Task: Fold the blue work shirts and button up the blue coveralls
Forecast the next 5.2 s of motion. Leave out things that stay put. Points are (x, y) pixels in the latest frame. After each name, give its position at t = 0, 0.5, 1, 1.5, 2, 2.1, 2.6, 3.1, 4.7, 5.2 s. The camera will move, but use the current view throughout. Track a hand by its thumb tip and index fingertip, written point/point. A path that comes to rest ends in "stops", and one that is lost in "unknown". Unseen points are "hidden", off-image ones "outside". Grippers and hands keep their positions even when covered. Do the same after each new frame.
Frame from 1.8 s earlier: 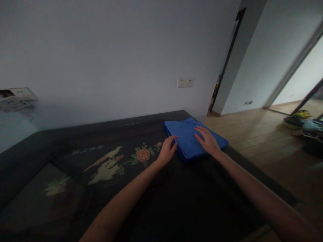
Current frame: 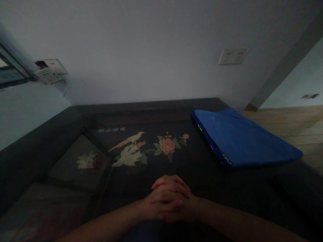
left hand: (181, 188)/(183, 181) (180, 184)/(179, 174) (183, 198)/(187, 194) (184, 202)/(188, 197) (182, 197)/(185, 171) (183, 200)/(182, 169) (174, 177)/(182, 177) (173, 179)/(178, 177) (185, 219)/(194, 202) (183, 206)/(192, 209)
right hand: (158, 225)/(146, 203) (157, 218)/(148, 200) (158, 215)/(148, 201) (158, 215)/(149, 200) (159, 220)/(151, 199) (160, 225)/(150, 196) (168, 203)/(155, 179) (161, 205)/(151, 184) unknown

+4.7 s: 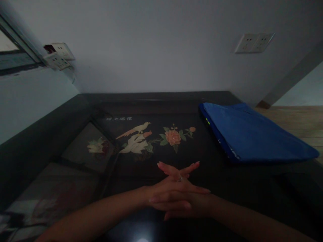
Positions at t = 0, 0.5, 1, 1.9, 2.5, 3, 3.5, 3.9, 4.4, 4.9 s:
left hand: (190, 204)/(200, 190) (188, 193)/(196, 196) (181, 178)/(178, 179) (182, 180)/(178, 178) (183, 185)/(179, 184) (181, 181)/(178, 177) (179, 180)/(175, 176) (182, 182)/(180, 179) (183, 183)/(180, 178) (187, 186)/(195, 169)

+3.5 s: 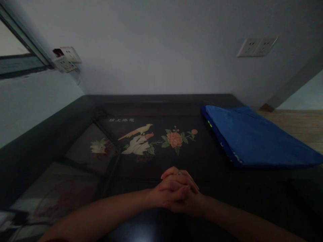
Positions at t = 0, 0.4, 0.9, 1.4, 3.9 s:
light blue work shirt with yellow stripe: (255, 136) (255, 136) (255, 136) (255, 136) (280, 241)
left hand: (181, 183)/(177, 179) (184, 186)/(182, 182) (184, 186)/(182, 182) (189, 190)/(198, 173) unknown
right hand: (161, 211)/(155, 191) (162, 209)/(156, 191) (162, 211)/(155, 190) (164, 211)/(156, 175) unknown

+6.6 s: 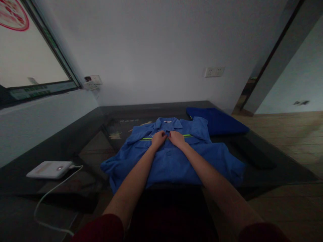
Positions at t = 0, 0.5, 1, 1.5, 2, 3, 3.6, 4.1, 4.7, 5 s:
left hand: (166, 136)/(165, 137) (166, 133)/(166, 133) (167, 133)/(166, 138) (168, 132)/(168, 134) (167, 130)/(167, 132) (164, 136)/(169, 134) (162, 130)/(162, 124) (165, 133)/(165, 135) (167, 133)/(167, 134) (167, 135)/(166, 138)
right hand: (168, 137)/(169, 137) (168, 135)/(169, 135) (168, 136)/(168, 136) (169, 134)/(169, 136) (168, 133)/(170, 134) (168, 134)/(170, 134) (177, 124)/(179, 124) (173, 123)/(178, 116) (168, 136)/(167, 135) (168, 138)/(167, 139)

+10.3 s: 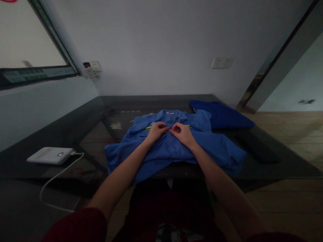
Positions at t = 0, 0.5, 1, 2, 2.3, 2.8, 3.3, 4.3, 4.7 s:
left hand: (172, 128)/(166, 131) (170, 125)/(167, 127) (171, 126)/(169, 127) (170, 129)/(168, 133) (169, 126)/(167, 131) (170, 133)/(170, 134) (169, 128)/(168, 131) (167, 130)/(171, 126) (169, 127)/(171, 126)

